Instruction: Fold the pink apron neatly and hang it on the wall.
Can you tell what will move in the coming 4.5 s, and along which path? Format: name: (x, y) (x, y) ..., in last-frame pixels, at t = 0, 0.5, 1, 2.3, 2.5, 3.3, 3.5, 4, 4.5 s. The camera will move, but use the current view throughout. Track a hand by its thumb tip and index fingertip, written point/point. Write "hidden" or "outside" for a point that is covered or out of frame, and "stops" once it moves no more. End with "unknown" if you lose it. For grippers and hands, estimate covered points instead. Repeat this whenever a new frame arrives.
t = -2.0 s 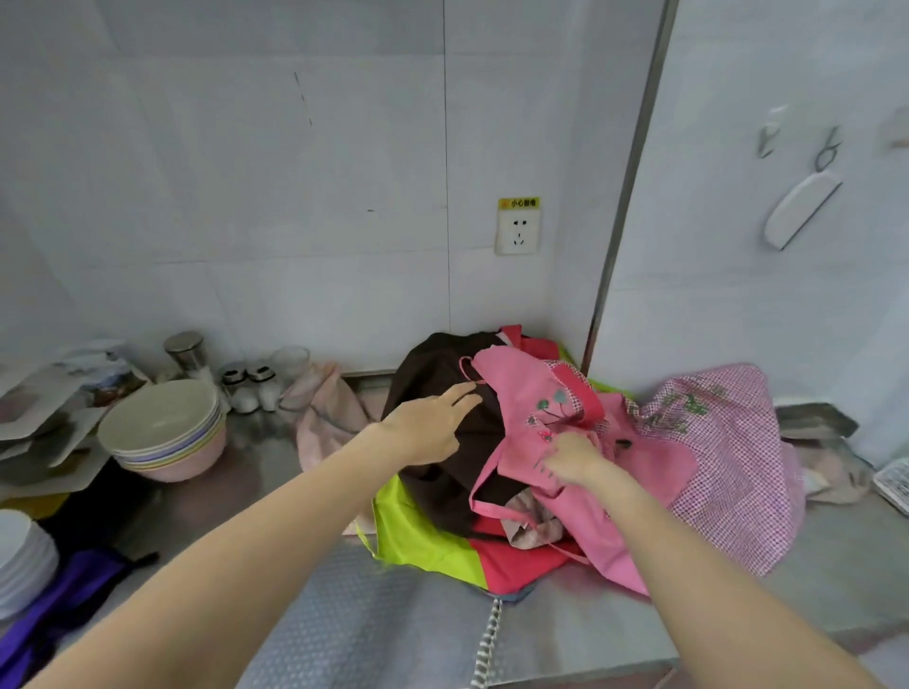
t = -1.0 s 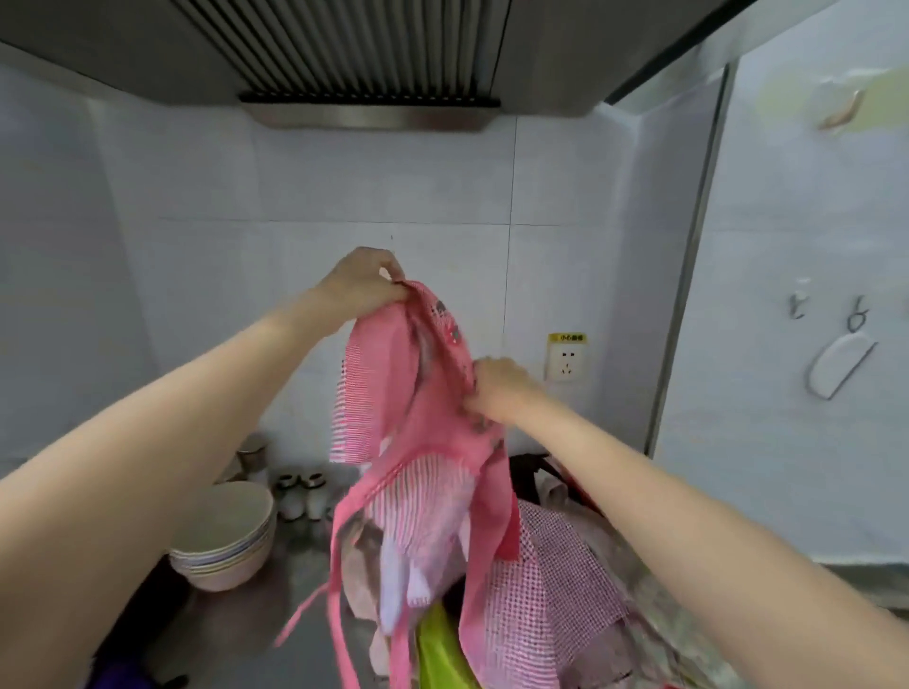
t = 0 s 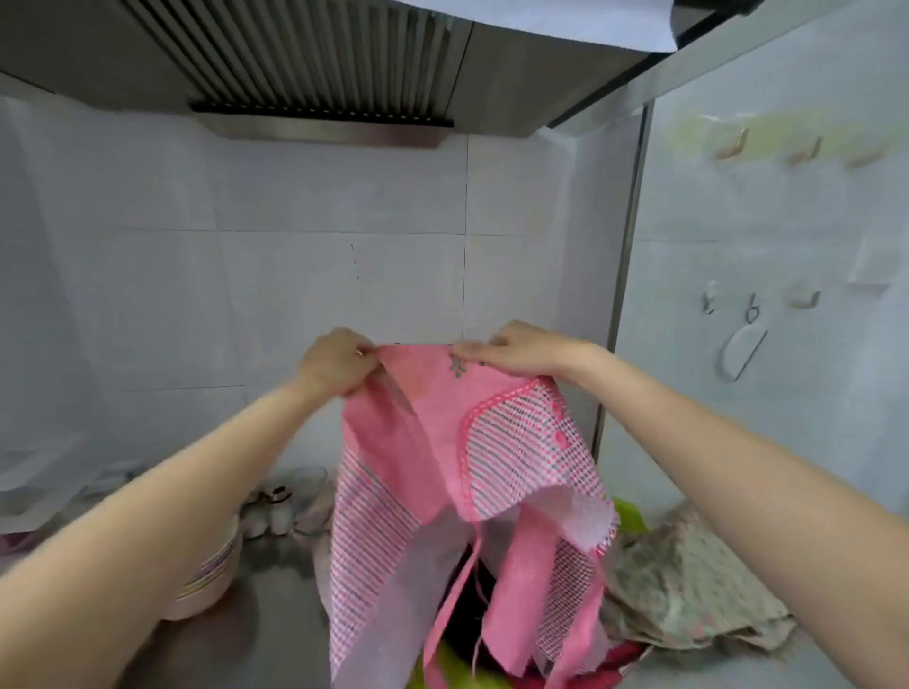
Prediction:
pink checkered apron: (454, 497) (357, 436) (312, 454) (442, 477) (428, 544) (442, 623) (442, 625) (457, 631) (453, 621)
left hand: (370, 359)/(370, 374) (250, 228)/(272, 232) (256, 200)/(287, 225) (332, 592)/(331, 583) outside/(306, 685) outside/(285, 662) (321, 664)/(322, 612) (363, 618)/(359, 569) (415, 648)/(424, 595)
right hand: (448, 352)/(487, 376) (544, 356)/(537, 362) (405, 415)/(397, 425) (331, 345)/(330, 354) (306, 480)/(297, 463) (393, 625)/(420, 598) (406, 570)/(409, 554) (483, 567)/(487, 535) (431, 495)/(425, 501)

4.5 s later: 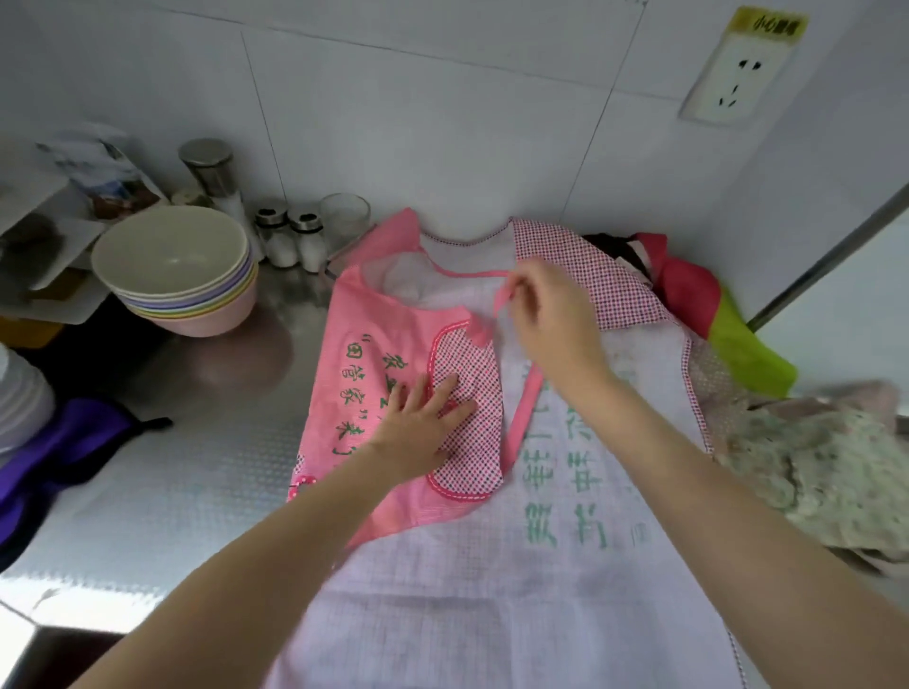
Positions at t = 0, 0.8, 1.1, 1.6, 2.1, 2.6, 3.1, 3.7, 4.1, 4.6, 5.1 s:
pink checkered apron: (504, 455) (507, 507) (502, 492) (485, 486) (480, 464) (461, 449) (450, 441) (465, 457) (459, 484) (446, 546) (446, 539)
left hand: (448, 447)/(470, 395) (238, 684)/(304, 596) (207, 650)/(235, 620) (238, 583)/(256, 532) (284, 536)/(292, 490) (245, 494)/(259, 485) (241, 483)/(235, 493) (262, 532)/(250, 466) (223, 617)/(207, 610) (234, 594)/(239, 595) (263, 583)/(275, 552)
right hand: (516, 285)/(504, 293) (421, 676)/(411, 614) outside/(382, 596) (349, 561)/(363, 499) (364, 465)/(373, 432) (354, 320)/(365, 294) (318, 332)/(325, 294) (373, 464)/(387, 415) (356, 635)/(368, 566) outside/(328, 612) (300, 600)/(291, 581)

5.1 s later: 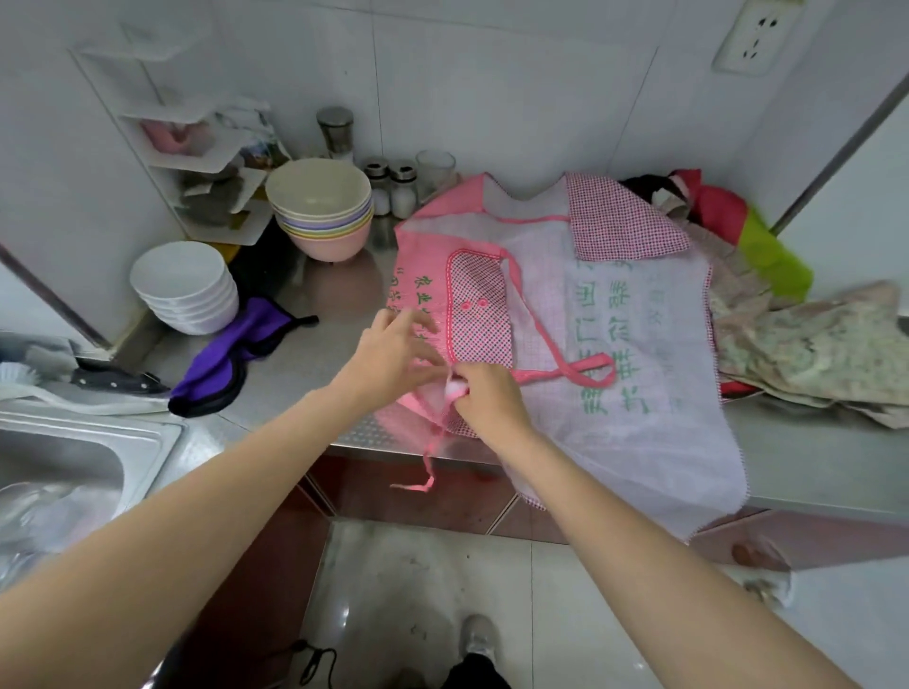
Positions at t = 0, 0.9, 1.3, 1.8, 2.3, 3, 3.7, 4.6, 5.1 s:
pink checkered apron: (561, 341) (543, 321) (532, 315) (541, 314) (547, 319) (547, 332) (547, 334) (541, 339) (544, 329)
left hand: (442, 368)/(443, 357) (375, 289)/(363, 305) (391, 323)/(375, 321) (369, 364)/(373, 366) (363, 376)/(358, 378) (359, 410)/(366, 420) (300, 316)/(300, 314) (495, 261)/(503, 242) (503, 193)/(508, 222)
right hand: (460, 389)/(448, 384) (608, 396)/(598, 385) (612, 325)/(606, 324) (488, 330)/(485, 299) (421, 391)/(426, 349) (423, 413)/(427, 369) (425, 424)/(417, 370) (559, 245)/(577, 233) (602, 217)/(593, 186)

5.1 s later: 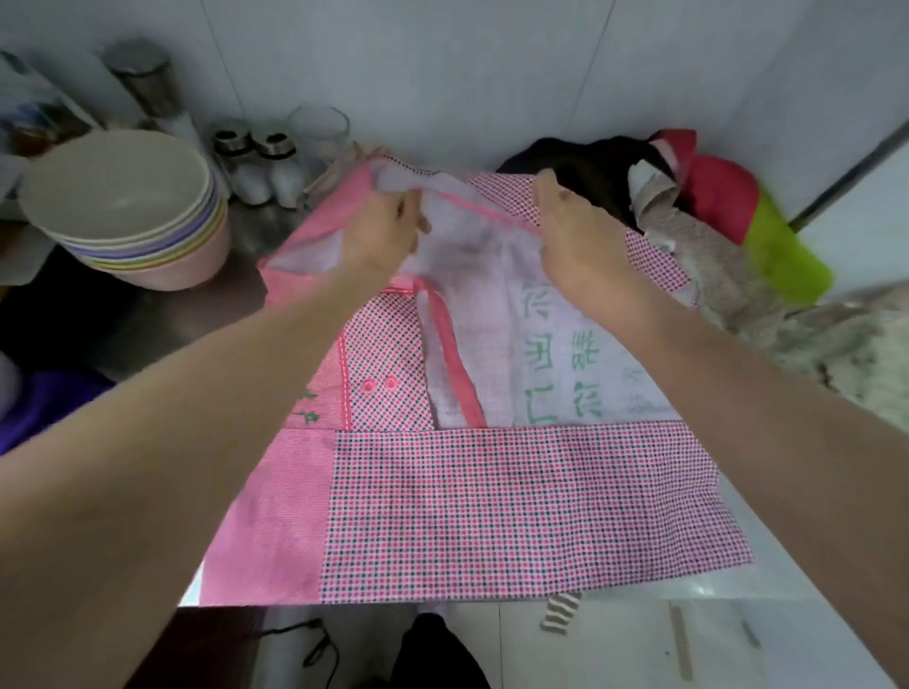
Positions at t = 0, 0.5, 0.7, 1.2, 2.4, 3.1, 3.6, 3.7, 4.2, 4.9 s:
pink checkered apron: (483, 391) (485, 409) (482, 423) (489, 425) (514, 447) (487, 445) (477, 438) (474, 438) (468, 450) (465, 445)
left hand: (409, 189)/(423, 230) (282, 332)/(245, 300) (363, 377)/(349, 288) (376, 291)/(386, 275) (286, 287)/(275, 277) (292, 316)/(298, 318) (300, 392)/(282, 395) (298, 397)/(283, 402) (272, 403)/(283, 405) (267, 425)/(241, 444)
right hand: (560, 224)/(545, 173) (600, 335)/(600, 315) (581, 286)/(568, 266) (701, 220)/(693, 209) (464, 257)/(458, 248) (322, 296)/(314, 299) (307, 286)/(264, 284) (287, 300)/(250, 315) (276, 319)/(259, 336) (285, 312)/(271, 301)

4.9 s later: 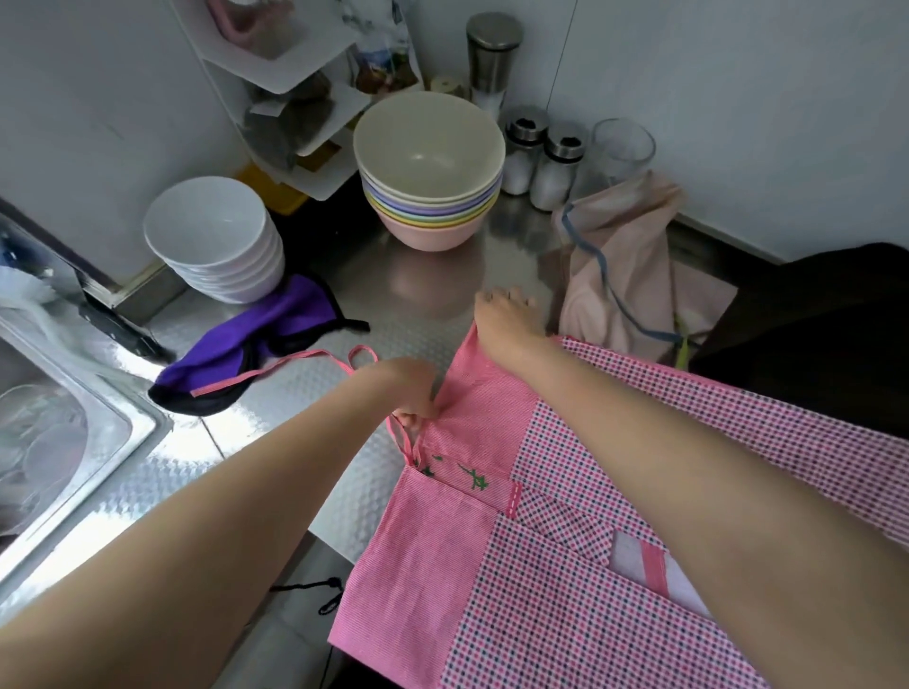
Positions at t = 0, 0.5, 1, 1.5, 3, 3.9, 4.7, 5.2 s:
pink checkered apron: (618, 547) (641, 568) (645, 574) (614, 551) (598, 604) (608, 628) (596, 597) (526, 646)
left hand: (434, 409)/(410, 418) (543, 333)/(566, 313) (567, 357)/(571, 335) (514, 342)/(523, 331) (403, 559)/(417, 529) (383, 503)/(378, 488) (328, 471)/(331, 463) (319, 530)/(320, 524)
right hand: (496, 312)/(486, 294) (614, 311)/(607, 311) (777, 436)/(776, 418) (827, 494)/(826, 502) outside (490, 609)/(501, 616) (335, 533)/(354, 498) (381, 431)/(359, 434)

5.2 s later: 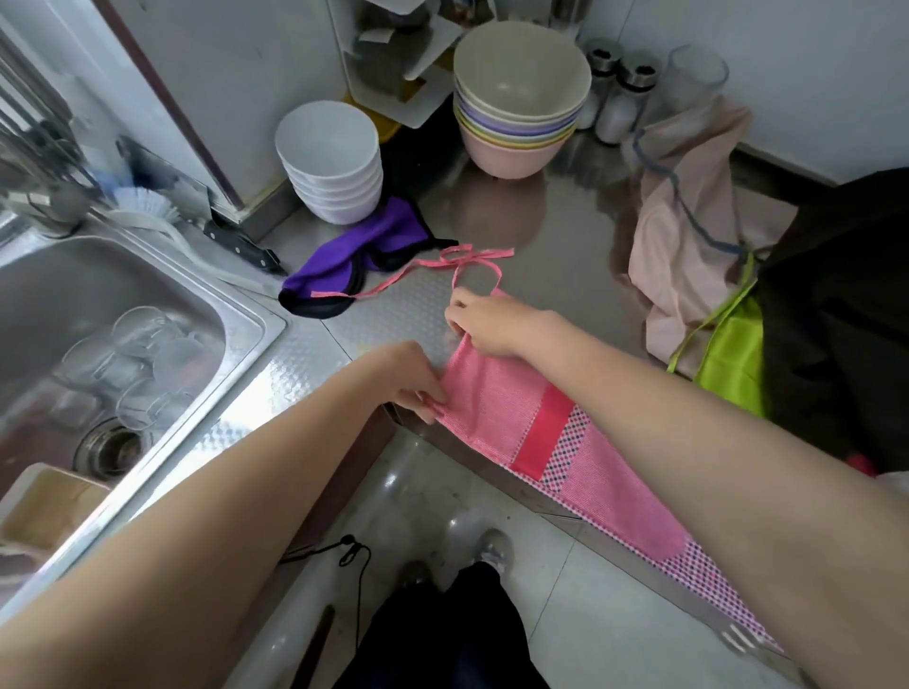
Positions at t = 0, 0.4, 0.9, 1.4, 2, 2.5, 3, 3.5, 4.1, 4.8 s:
pink checkered apron: (625, 490) (606, 470) (541, 365) (635, 291) (634, 287) (635, 288) (642, 299) (639, 297) (625, 316) (618, 344)
left hand: (439, 406)/(437, 403) (425, 327)/(430, 318) (537, 182)/(538, 158) (597, 269)/(584, 256) (570, 270)/(561, 259) (533, 337)/(511, 333) (515, 364)/(507, 379) (513, 348)/(505, 344) (460, 396)/(483, 408) (479, 416)/(452, 431)
right hand: (485, 327)/(461, 334) (518, 291)/(501, 276) (656, 231)/(674, 215) (839, 103)/(858, 69) (655, 292)/(649, 262) (622, 415)/(644, 376) (600, 450)/(612, 414) (619, 457)/(623, 444) (585, 484)/(571, 446) (620, 434)/(614, 469)

